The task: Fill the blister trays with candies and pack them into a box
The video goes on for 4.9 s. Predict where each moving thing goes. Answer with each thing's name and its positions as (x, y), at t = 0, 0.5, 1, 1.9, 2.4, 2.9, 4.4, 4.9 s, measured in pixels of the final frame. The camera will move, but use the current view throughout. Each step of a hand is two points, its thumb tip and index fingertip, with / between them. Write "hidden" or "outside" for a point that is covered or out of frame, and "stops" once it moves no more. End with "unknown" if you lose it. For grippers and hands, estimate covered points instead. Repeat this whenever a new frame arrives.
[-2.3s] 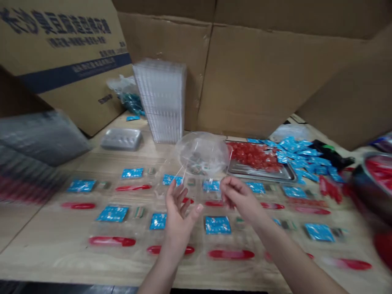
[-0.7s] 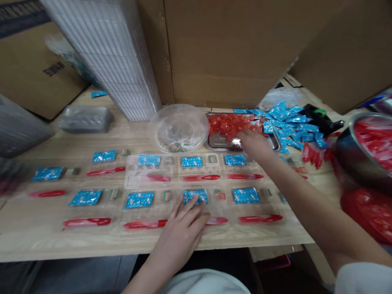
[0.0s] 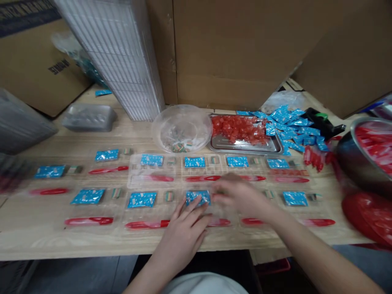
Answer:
red square candy: hidden (225, 168) (215, 188) (205, 194) (207, 202) hidden (205, 195) (205, 195)
left hand: (204, 229)/(214, 219) (204, 228)/(213, 218) (201, 225)/(209, 214) (197, 224)/(205, 217) (206, 215)/(206, 210) (201, 224)/(206, 222) (199, 223)/(207, 221) (194, 226)/(203, 222)
right hand: (217, 186)/(215, 185) (225, 167)/(222, 164) (214, 186)/(213, 186) (206, 196)/(206, 196) (210, 201)/(209, 197) (204, 197)/(205, 198) (206, 177)/(203, 171) (229, 154)/(227, 153)

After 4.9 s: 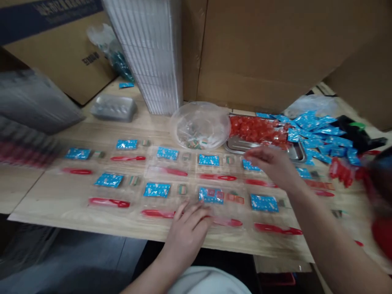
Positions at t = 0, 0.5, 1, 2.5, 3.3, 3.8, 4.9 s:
clear plastic blister tray: (220, 204) (220, 204) (245, 214) (330, 224) stops
clear plastic blister tray: hidden hidden hidden hidden (234, 186) (223, 200) (219, 205)
red square candy: (240, 199) (261, 207) (292, 220) (359, 233) stops
red square candy: (231, 197) (248, 204) (273, 214) (348, 231) stops
red square candy: (220, 195) (234, 201) (254, 209) (337, 229) stops
red square candy: (211, 193) (222, 198) (235, 204) (326, 227) stops
red square candy: (248, 157) (198, 184) (231, 205) hidden (320, 226) stops
red square candy: hidden hidden hidden hidden hidden (264, 146) (242, 195)
left hand: (205, 224)/(215, 222) (206, 223)/(212, 220) (229, 229)/(240, 233) (269, 248)/(281, 246) (215, 181)/(204, 165) (218, 187)/(226, 180) (223, 225)/(230, 223)
right hand: (246, 157)/(244, 155) (204, 194)/(192, 183) (304, 237)/(297, 203) (257, 171)/(249, 171) (254, 187)/(245, 181) (265, 145)/(262, 145) (246, 197)/(237, 194)

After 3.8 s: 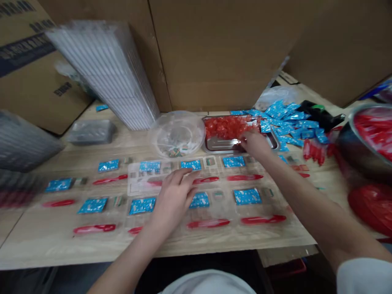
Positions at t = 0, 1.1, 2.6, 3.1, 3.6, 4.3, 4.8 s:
red square candy: (240, 142) (223, 193) stops
red square candy: hidden hidden hidden (265, 124) (238, 165) (214, 194) (214, 194)
left hand: (195, 191)/(203, 183) (207, 227)/(214, 224) (206, 224)/(212, 223) unknown
right hand: (240, 141)/(238, 141) (225, 196)/(217, 194) (263, 131)/(261, 125) (267, 126)/(265, 122) (238, 162)/(236, 162) (250, 129)/(253, 133) (216, 184)/(211, 178)

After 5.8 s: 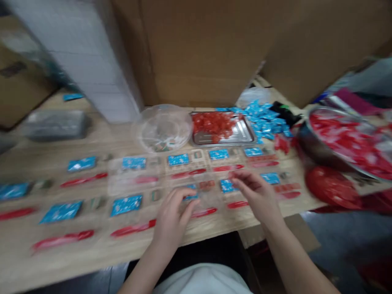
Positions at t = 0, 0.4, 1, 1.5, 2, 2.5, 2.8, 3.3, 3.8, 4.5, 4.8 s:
red square candy: hidden hidden (231, 136) (196, 185) (195, 193) (196, 195) (194, 199) (192, 187) (191, 186) (192, 195) (191, 187)
left hand: (194, 202)/(195, 197) (198, 215)/(196, 213) (192, 213)/(198, 210) (195, 189)/(194, 188) (194, 195)/(194, 198) (193, 200)/(195, 200) (190, 204)/(190, 201) (186, 213)/(191, 213) (186, 213)/(191, 212) (193, 202)/(191, 202) (188, 214)/(193, 214)
right hand: (235, 178)/(234, 174) (316, 170)/(314, 167) (232, 135)/(230, 134) (200, 182)/(203, 184) (199, 197)/(197, 193) (199, 191)/(199, 196) (203, 199)/(197, 190) (192, 188)/(196, 188) (193, 186)/(191, 188) (196, 191)/(194, 191) (191, 189)/(192, 190)

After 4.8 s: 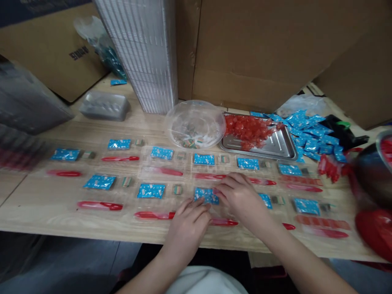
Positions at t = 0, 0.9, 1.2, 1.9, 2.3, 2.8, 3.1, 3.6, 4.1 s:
red square candy: hidden hidden hidden (213, 200) (219, 204) (219, 205) (217, 204) (221, 204) (208, 186)
left hand: (209, 219)/(213, 221) (210, 218)/(214, 220) (210, 217)/(214, 219) (211, 204)/(212, 205) (216, 207)/(218, 209) (213, 208)/(217, 208) (216, 208)/(216, 206) (217, 208)/(219, 206) (201, 223)/(208, 220)
right hand: (215, 193)/(215, 195) (252, 149)/(250, 150) (235, 140)/(231, 139) (217, 207)/(209, 180) (225, 209)/(217, 200) (223, 210)/(215, 202) (223, 208)/(216, 200) (227, 209)/(219, 199) (210, 189)/(210, 190)

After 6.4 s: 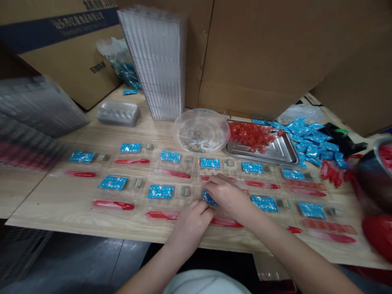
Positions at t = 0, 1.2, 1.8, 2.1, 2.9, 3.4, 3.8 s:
clear plastic blister tray: (220, 204) (285, 194) (263, 176) (262, 175) (265, 174) (265, 203) (225, 201)
red square candy: hidden (307, 190) (283, 177) (282, 180) (285, 180) (295, 207) hidden
red square candy: hidden (292, 186) (274, 176) (273, 179) (276, 178) (280, 197) hidden
red square candy: hidden (277, 184) (265, 176) (265, 177) (267, 176) (267, 187) hidden
red square candy: hidden (265, 181) (257, 175) (256, 176) (258, 174) (256, 178) hidden
left hand: (212, 215)/(215, 215) (274, 196)/(282, 198) (250, 155)/(254, 152) (246, 156)/(249, 154) (252, 172)/(251, 158) (229, 167)/(240, 160) (221, 195)/(213, 175)
right hand: (208, 194)/(206, 195) (310, 196)/(300, 181) (289, 180)/(281, 179) (287, 181)/(282, 178) (287, 182)/(283, 180) (293, 215)/(295, 208) (233, 194)/(230, 179)

